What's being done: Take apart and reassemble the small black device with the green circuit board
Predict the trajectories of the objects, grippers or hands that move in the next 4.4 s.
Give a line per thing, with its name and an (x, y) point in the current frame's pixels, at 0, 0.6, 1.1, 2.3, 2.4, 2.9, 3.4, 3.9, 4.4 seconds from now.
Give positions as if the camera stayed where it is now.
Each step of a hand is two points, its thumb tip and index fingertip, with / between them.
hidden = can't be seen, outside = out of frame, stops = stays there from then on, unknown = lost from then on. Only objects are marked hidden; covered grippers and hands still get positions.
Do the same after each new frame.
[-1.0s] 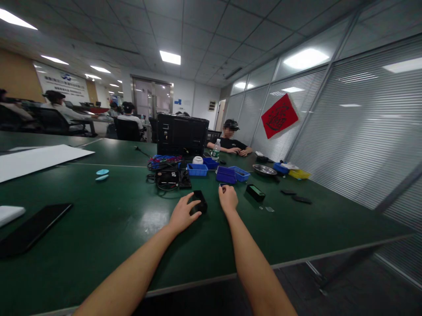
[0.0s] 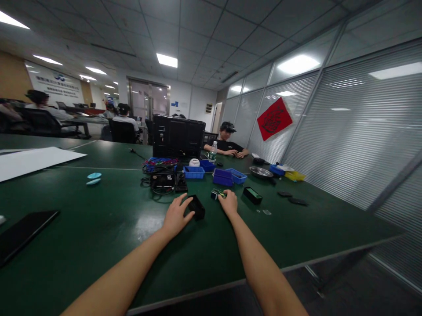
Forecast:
small black device casing: (196, 207) (193, 206) (191, 207) (194, 213) (194, 213) (194, 211) (195, 211) (196, 208) (210, 197)
green circuit board with small screen: (218, 195) (214, 195) (209, 197) (197, 202) (197, 203) (197, 202) (195, 206) (196, 204) (210, 194)
left hand: (192, 212)/(193, 199) (191, 214)/(190, 207) (189, 213)/(187, 200) (189, 217)/(188, 203) (189, 217)/(187, 203) (189, 216)/(187, 203) (189, 216)/(186, 201) stops
right hand: (221, 195)/(224, 192) (215, 200)/(220, 195) (208, 202)/(212, 195) (205, 207)/(203, 199) (205, 207)/(203, 200) (204, 208)/(202, 200) (202, 211)/(199, 201) (203, 211)/(203, 203) (212, 197)/(215, 196)

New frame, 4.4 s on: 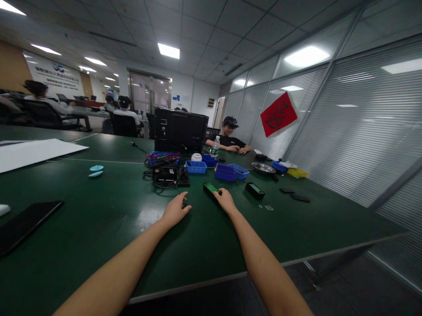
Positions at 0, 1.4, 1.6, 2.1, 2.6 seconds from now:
small black device casing: (212, 192) (195, 198) (195, 198) (187, 199) (178, 196)
right hand: (215, 192)/(217, 191) (203, 193)/(202, 190) (205, 193)/(202, 195) (197, 201)/(191, 199) (204, 196)/(201, 194)

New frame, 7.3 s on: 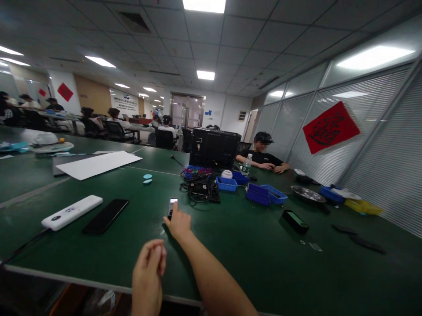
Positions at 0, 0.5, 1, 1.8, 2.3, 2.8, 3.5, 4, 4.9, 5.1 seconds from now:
small black device casing: (172, 209) (175, 208) (175, 207) (228, 211) (246, 209) (249, 209) (227, 210) (222, 219) (223, 222) (225, 224)
green circuit board with small screen: hidden hidden hidden hidden hidden hidden (251, 210) (251, 210) (241, 211) (239, 211)
left hand: (156, 237)/(159, 233) (153, 197)/(149, 194) (159, 198)/(155, 196) (164, 198)/(162, 196) unknown
right hand: (165, 218)/(177, 202) (167, 217)/(179, 201) (167, 216)/(179, 201) (224, 216)/(232, 206) (243, 215)/(251, 207) (245, 213)/(255, 213) (236, 208)/(232, 213) (235, 215)/(233, 220) (242, 213)/(247, 212) (240, 217)/(245, 211)

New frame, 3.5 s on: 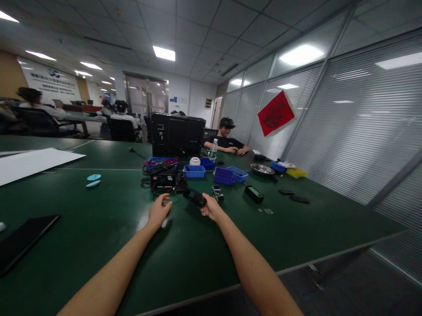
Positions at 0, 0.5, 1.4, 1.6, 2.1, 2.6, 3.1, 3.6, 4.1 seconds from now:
small black device casing: (195, 197) (190, 208) (191, 211) (192, 212) (189, 212) (189, 210) stops
green circuit board with small screen: (218, 192) (218, 192) (209, 195) (207, 196) (207, 199) (201, 190) (190, 201) (190, 203) (189, 205)
left hand: (170, 202)/(169, 195) (185, 213)/(185, 201) (187, 218)/(188, 206) (186, 216)/(187, 208) (185, 217)/(183, 213) (183, 214)/(182, 200) (183, 214)/(179, 194) stops
right hand: (203, 194)/(200, 199) (203, 200)/(202, 205) (210, 197)/(215, 195) (208, 201)/(212, 194) (209, 204)/(212, 196) (204, 197)/(206, 192) (196, 206)/(196, 198) (195, 208)/(195, 199) (192, 212)/(193, 201)

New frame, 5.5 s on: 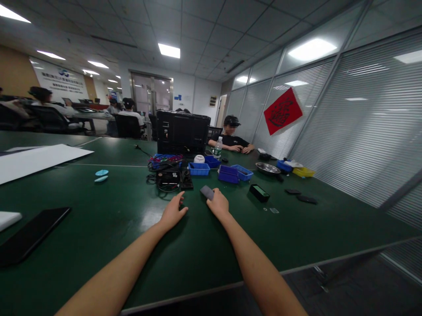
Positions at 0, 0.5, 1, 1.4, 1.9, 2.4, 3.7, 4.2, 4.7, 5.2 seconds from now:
small black device casing: (208, 193) (202, 196) (198, 202) (184, 201) (172, 199) (129, 194) (116, 196) (148, 199) (184, 200) (195, 199)
left hand: (186, 208)/(184, 192) (186, 208)/(184, 193) (188, 206)/(184, 193) (187, 207)/(184, 191) (175, 207)/(167, 192) (134, 198)/(119, 190) (121, 201)/(106, 201) (150, 206)/(140, 202) (190, 207)/(179, 197) (187, 215)/(188, 195)
right hand: (209, 200)/(212, 193) (200, 200)/(203, 195) (202, 197)/(201, 194) (193, 198)/(191, 201) (203, 194)/(201, 195) (204, 195)/(203, 195) (213, 194)/(212, 195) (212, 194)/(211, 195) (210, 195)/(208, 196) (193, 203)/(200, 193)

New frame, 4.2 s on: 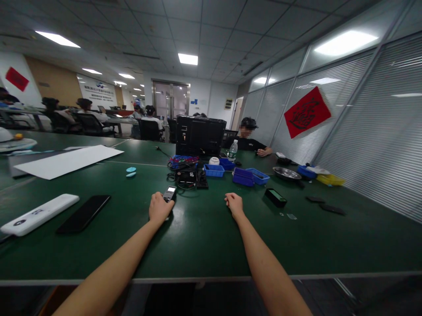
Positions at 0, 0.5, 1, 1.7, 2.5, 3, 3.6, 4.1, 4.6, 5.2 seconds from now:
small black device casing: (169, 194) (201, 198) (210, 197) (227, 194) (228, 185) (208, 199) (214, 202) stops
green circuit board with small screen: hidden hidden hidden hidden hidden (230, 195) (231, 193) (233, 193) (238, 194) (240, 193)
left hand: (171, 200)/(163, 196) (205, 205)/(196, 195) (203, 212)/(204, 194) (202, 208)/(201, 194) (206, 207)/(203, 194) (209, 208)/(205, 194) (209, 213)/(212, 203) stops
right hand: (227, 195)/(225, 196) (225, 196)/(223, 197) (209, 201)/(215, 193) (225, 200)/(232, 196) (231, 187)/(229, 187) (213, 201)/(211, 203) (227, 198)/(235, 194) (233, 196)/(237, 198) (236, 197)/(242, 194) (237, 195)/(246, 194)

